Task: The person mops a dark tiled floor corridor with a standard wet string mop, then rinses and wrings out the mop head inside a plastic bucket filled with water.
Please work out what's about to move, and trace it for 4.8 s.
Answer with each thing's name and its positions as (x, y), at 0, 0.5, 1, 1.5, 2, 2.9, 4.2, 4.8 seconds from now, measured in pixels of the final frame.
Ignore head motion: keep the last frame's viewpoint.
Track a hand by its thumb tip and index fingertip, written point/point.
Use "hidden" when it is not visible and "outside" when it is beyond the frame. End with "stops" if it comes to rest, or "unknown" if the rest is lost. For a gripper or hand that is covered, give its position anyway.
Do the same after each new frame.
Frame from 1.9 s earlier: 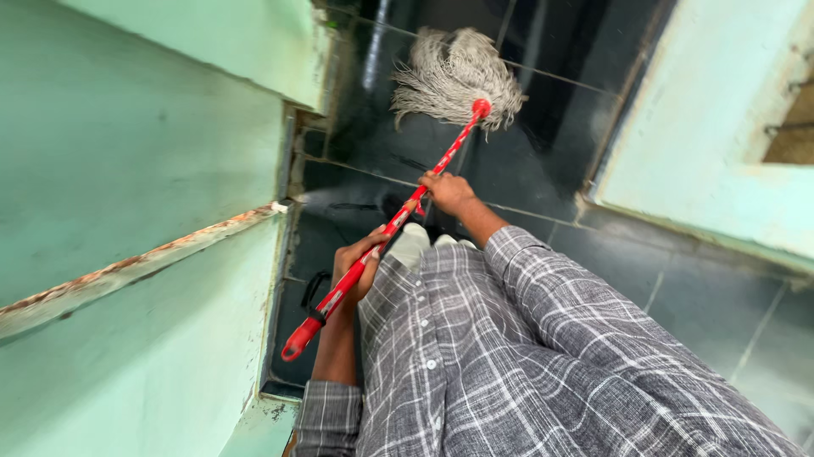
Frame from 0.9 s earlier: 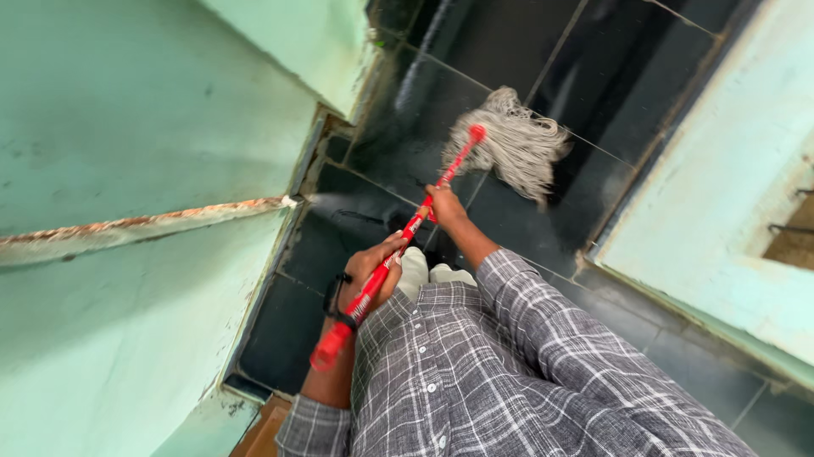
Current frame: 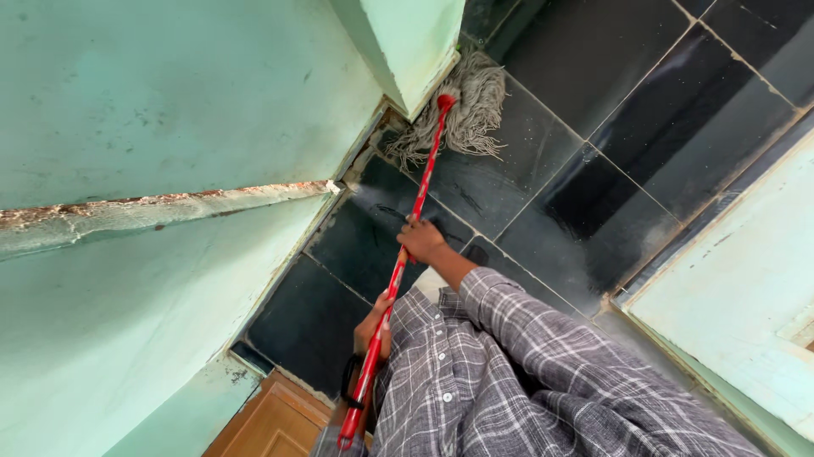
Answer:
red-handled string mop: (424, 188) (456, 135) (489, 105) (505, 110) (525, 88) outside (569, 89) (629, 120)
left hand: (383, 319)/(388, 299) (442, 221)/(443, 200) (478, 169)/(487, 141) (498, 186)/(522, 148) (546, 169)/(550, 138) outside (559, 69)/(558, 70) (620, 103)/(618, 110)
right hand: (408, 248)/(405, 242) (470, 197)/(451, 168) (485, 140)/(483, 131) (506, 145)/(499, 143) (516, 112)/(522, 88) (511, 22)/outside (536, 110)/(529, 100) (589, 135)/(583, 127)

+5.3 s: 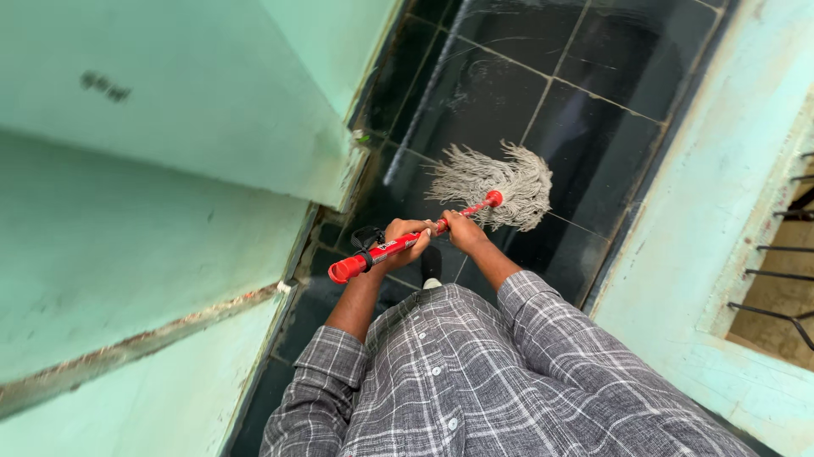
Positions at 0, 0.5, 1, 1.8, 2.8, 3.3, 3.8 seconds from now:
red-handled string mop: (458, 216) (346, 287) (287, 341) (411, 335) (390, 331) (305, 341) (290, 325)
left hand: (429, 232)/(434, 229) (322, 334)/(326, 331) (279, 404)/(278, 402) (367, 352)/(375, 352) (356, 389)/(361, 385) (302, 408)/(305, 393) (277, 378)/(278, 369)
right hand: (450, 227)/(446, 223) (344, 296)/(344, 291) (303, 348)/(299, 338) (405, 333)/(406, 324) (392, 330)/(394, 325) (323, 340)/(309, 313) (305, 325)/(295, 315)

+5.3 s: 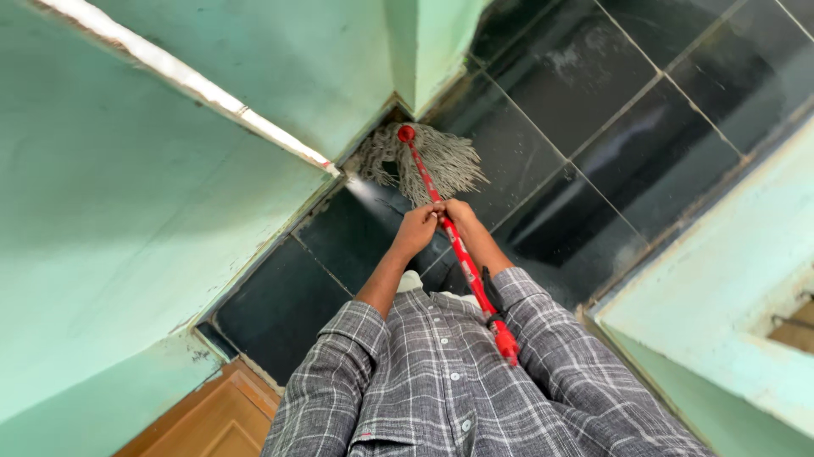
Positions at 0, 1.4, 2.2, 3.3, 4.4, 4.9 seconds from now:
red-handled string mop: (429, 185) (609, 310) (596, 305) (425, 247) (534, 335) (536, 352)
left hand: (435, 213)/(442, 208) (585, 349)/(596, 324) (570, 315)/(575, 311) (381, 306)/(389, 294) (522, 338)/(517, 326) (524, 375)/(531, 356)
right hand: (433, 203)/(430, 204) (589, 304)/(588, 303) (561, 286)/(554, 290) (403, 246)/(401, 246) (524, 333)/(537, 315) (508, 332)/(513, 320)

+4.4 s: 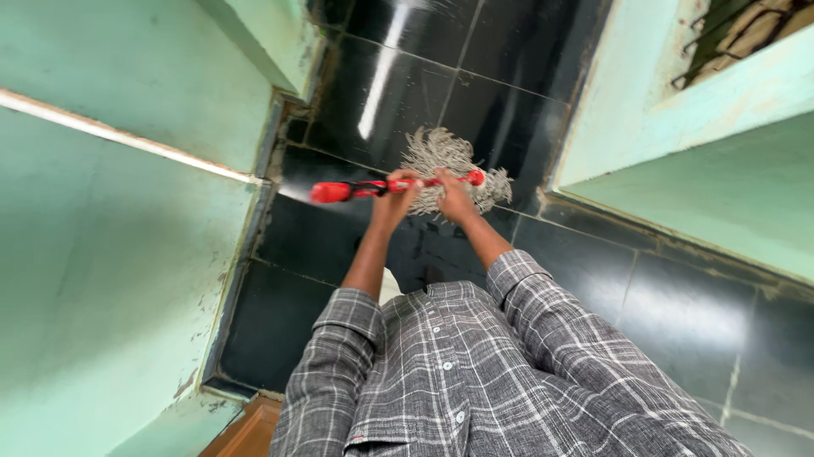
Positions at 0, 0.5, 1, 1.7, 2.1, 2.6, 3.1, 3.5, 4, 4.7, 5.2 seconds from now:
red-handled string mop: (438, 182) (443, 192) (448, 196) (484, 206) (406, 191) (267, 192) (223, 200) (282, 190) (351, 80) outside outside
left hand: (419, 183)/(414, 178) (427, 206)/(421, 184) (409, 210)/(401, 200) (453, 216)/(450, 215) (355, 207)/(355, 212) (228, 241)/(226, 241) (210, 250)/(209, 252) (238, 258)/(236, 259) (343, 135)/(341, 132) (379, 37)/(383, 33) (390, 54)/(390, 50)
right hand: (437, 192)/(435, 166) (423, 198)/(424, 188) (426, 205)/(424, 200) (466, 215)/(467, 210) (388, 209)/(388, 201) (276, 224)/(264, 212) (230, 236)/(226, 230) (273, 234)/(272, 227) (331, 131)/(329, 133) (382, 3)/outside (388, 50)/(393, 26)

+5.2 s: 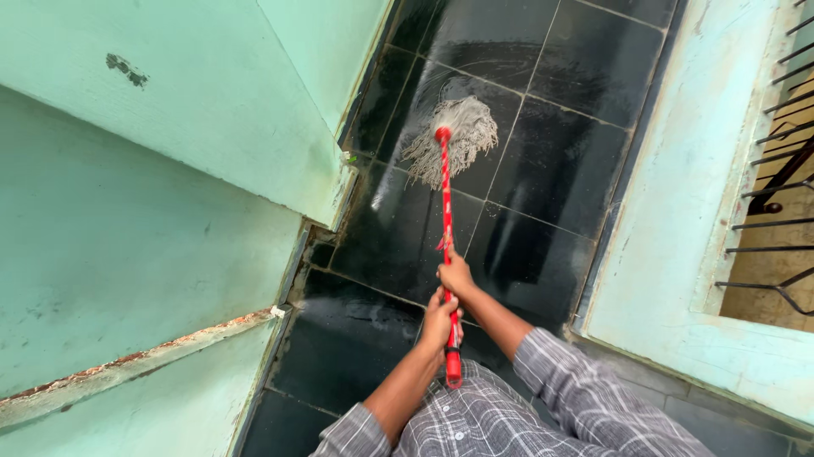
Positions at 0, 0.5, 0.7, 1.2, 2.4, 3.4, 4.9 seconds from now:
red-handled string mop: (446, 213) (456, 167) (456, 148) (452, 214) (570, 198) (437, 201) (439, 314)
left hand: (454, 302)/(451, 286) (465, 223)/(467, 220) (464, 203)/(467, 195) (451, 299)/(449, 282) (534, 275)/(531, 273) (441, 291)/(443, 299) (428, 386)/(424, 360)
right hand: (444, 266)/(449, 238) (459, 211)/(450, 209) (466, 196)/(465, 189) (442, 260)/(445, 247) (538, 221)/(543, 215) (431, 243)/(435, 226) (444, 345)/(433, 319)

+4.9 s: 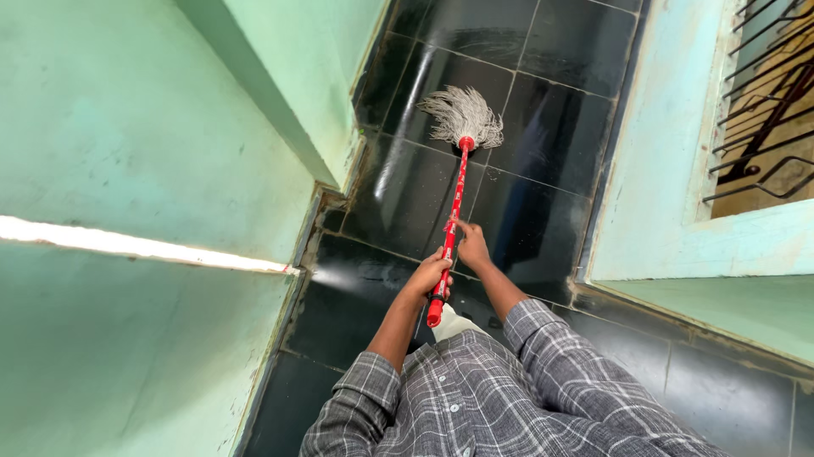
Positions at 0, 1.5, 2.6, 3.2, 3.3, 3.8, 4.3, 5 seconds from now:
red-handled string mop: (457, 203) (390, 333) (403, 377) outside outside outside outside outside
left hand: (450, 263)/(445, 249) (441, 361)/(455, 372) (416, 417)/(415, 413) outside outside outside outside outside
right hand: (462, 236)/(451, 211) (408, 340)/(405, 335) (400, 385)/(385, 366) outside outside outside (329, 437)/(317, 428) outside

